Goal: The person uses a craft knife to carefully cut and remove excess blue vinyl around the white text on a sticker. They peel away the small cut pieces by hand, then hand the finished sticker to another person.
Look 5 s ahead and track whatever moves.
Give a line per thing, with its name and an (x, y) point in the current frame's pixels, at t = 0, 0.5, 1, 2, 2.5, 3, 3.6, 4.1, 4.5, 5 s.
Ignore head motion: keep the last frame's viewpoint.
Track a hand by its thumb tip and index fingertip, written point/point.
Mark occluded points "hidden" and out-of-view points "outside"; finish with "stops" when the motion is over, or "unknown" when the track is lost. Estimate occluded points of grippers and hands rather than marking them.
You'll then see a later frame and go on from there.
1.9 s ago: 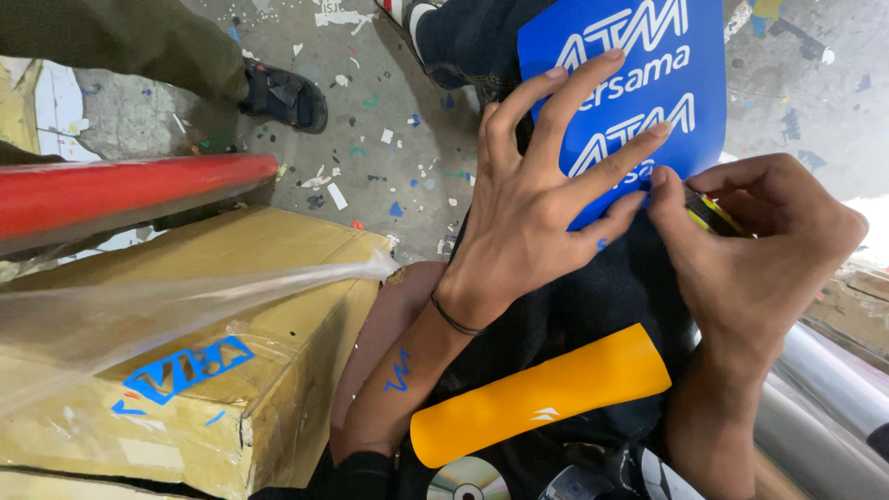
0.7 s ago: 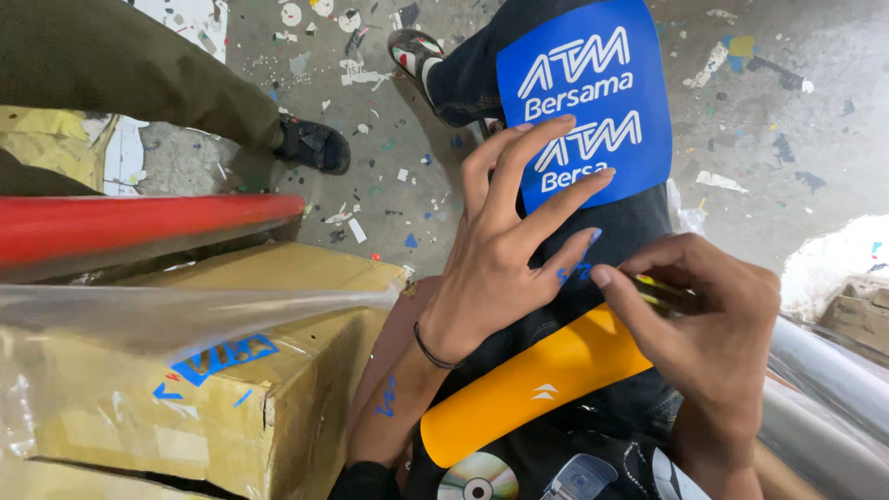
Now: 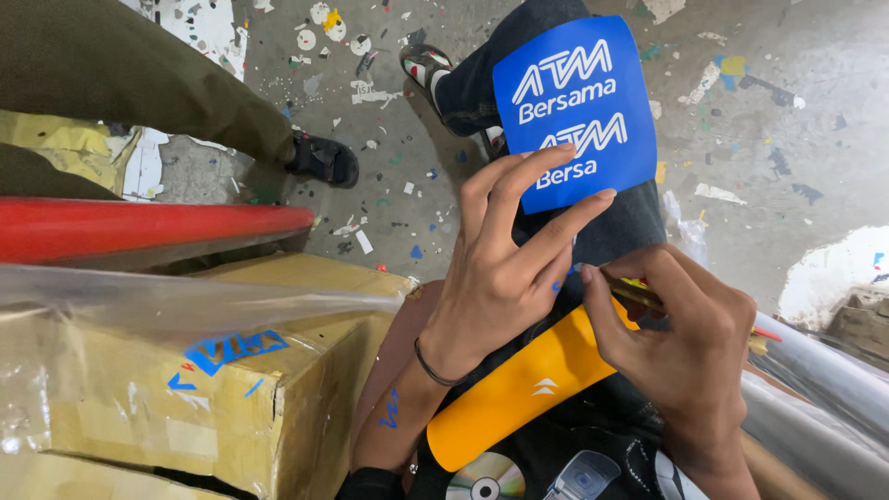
blue ATM Bersama sticker sheet: (575, 114) (576, 112) (581, 107) (577, 142) (575, 137) (572, 132) stops
red and yellow craft knife: (639, 294) (639, 293) (641, 283) (679, 237) (665, 230) (663, 225) stops
left hand: (559, 239)/(604, 200) (562, 246)/(609, 207) (583, 248)/(609, 206) (590, 228)/(610, 170) (606, 213)/(621, 161) stops
right hand: (588, 270)/(615, 276) (583, 270)/(626, 277) (584, 269)/(624, 269) (643, 211)/(659, 214) (628, 197)/(655, 215) (626, 192)/(654, 212) (622, 191)/(649, 206) stops

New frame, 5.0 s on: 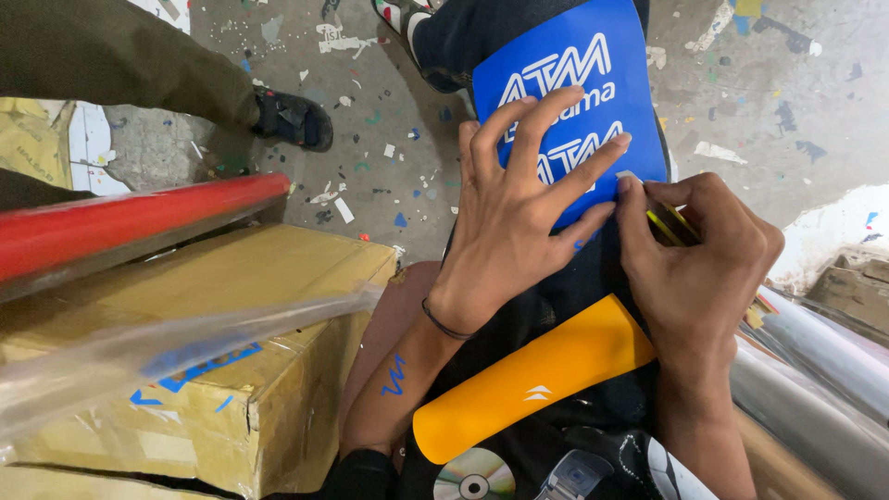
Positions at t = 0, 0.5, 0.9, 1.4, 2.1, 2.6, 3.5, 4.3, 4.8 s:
red and yellow craft knife: (671, 224) (673, 229) (673, 227) (672, 219) (677, 216) (675, 220) (677, 227) (683, 227) (691, 228)
right hand: (630, 180)/(658, 201) (633, 187)/(660, 208) (631, 185)/(660, 206) (630, 177)/(662, 205) (632, 179)/(656, 201) (625, 179)/(657, 203) (632, 193)/(661, 213) (636, 194)/(665, 214) (646, 193)/(672, 209)

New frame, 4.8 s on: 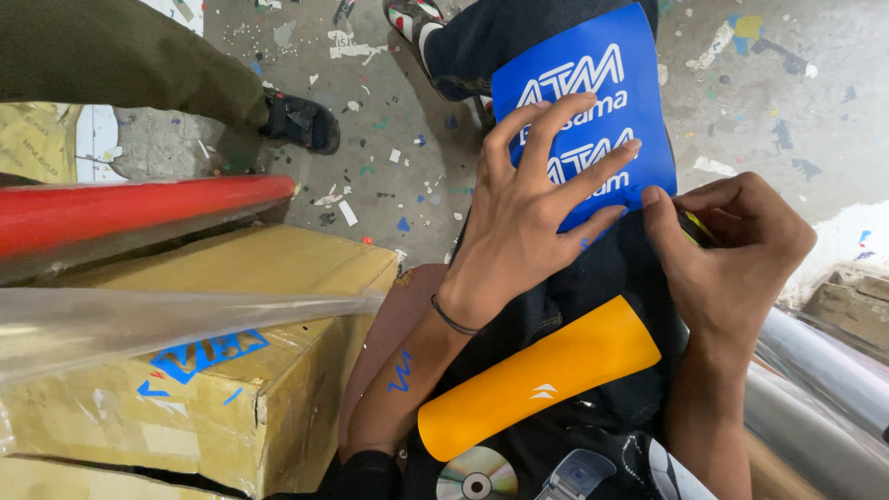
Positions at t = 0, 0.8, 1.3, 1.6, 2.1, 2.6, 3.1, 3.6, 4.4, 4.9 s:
red and yellow craft knife: (699, 229) (687, 305) (671, 286) (722, 256) (704, 236) (692, 216) (687, 214) (683, 218) stops
left hand: (613, 215)/(634, 154) (598, 269)/(633, 219) (561, 292)/(609, 283) (519, 256)/(529, 263) (626, 214)/(648, 160) (622, 204)/(648, 156) (619, 203)/(644, 153) stops
right hand: (655, 195)/(680, 211) (634, 302)/(658, 296) (617, 266)/(642, 264) (676, 219)/(693, 225) (667, 197)/(688, 208) (654, 178)/(678, 197) (651, 175)/(672, 199) (650, 173)/(668, 205) (650, 175)/(670, 201) (645, 170)/(668, 209)

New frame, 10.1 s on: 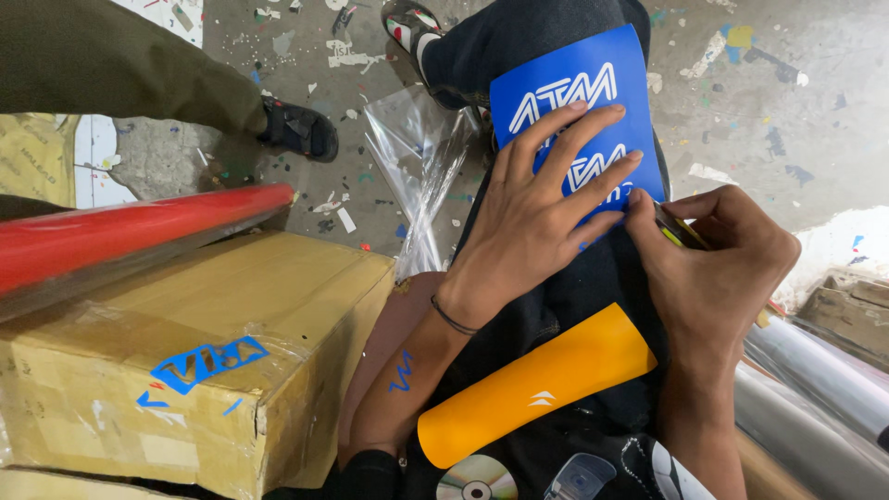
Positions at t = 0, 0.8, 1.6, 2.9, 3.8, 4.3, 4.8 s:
blue ATM Bersama sticker sheet: (576, 126) (580, 128) (596, 151) (588, 142) (587, 158) (377, 7) (357, 76)
red and yellow craft knife: (679, 231) (710, 234) (651, 338) (730, 273) (684, 199) (504, 5) (435, 9)
left hand: (617, 221)/(638, 160) (615, 223)/(638, 167) (602, 259)/(625, 222) (526, 204)/(522, 189) (532, 188)/(529, 137) (338, 75)/(297, 32) (299, 84)/(277, 54)
right hand: (640, 198)/(667, 219) (674, 194)/(692, 218) (594, 316)/(630, 321) (697, 264)/(733, 242) (637, 200)/(640, 173) (443, 2)/outside (384, 28)/(384, 32)

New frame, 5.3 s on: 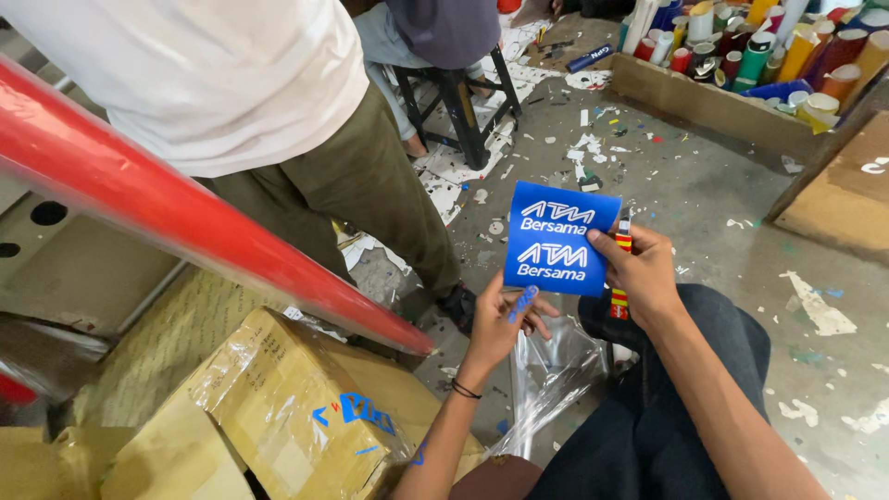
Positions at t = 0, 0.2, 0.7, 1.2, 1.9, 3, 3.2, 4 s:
blue ATM Bersama sticker sheet: (560, 239) (556, 235) (542, 240) (548, 216) (584, 130) (616, 157) (604, 156) (592, 199)
red and yellow craft knife: (621, 261) (624, 258) (622, 248) (630, 223) (639, 160) (634, 186) (618, 189) (637, 193)
left hand: (530, 288)/(533, 272) (513, 272)/(524, 281) (492, 271)/(497, 244) (465, 280)/(470, 259) (542, 326)/(546, 332) (536, 264)/(570, 265) (532, 257)/(575, 256) (569, 220)/(568, 209)
right hand: (593, 233)/(591, 236) (591, 234)/(594, 243) (583, 243)/(583, 237) (596, 215)/(592, 205) (618, 148)/(614, 139) (611, 175)/(613, 167) (600, 181)/(614, 151) (615, 184)/(620, 192)

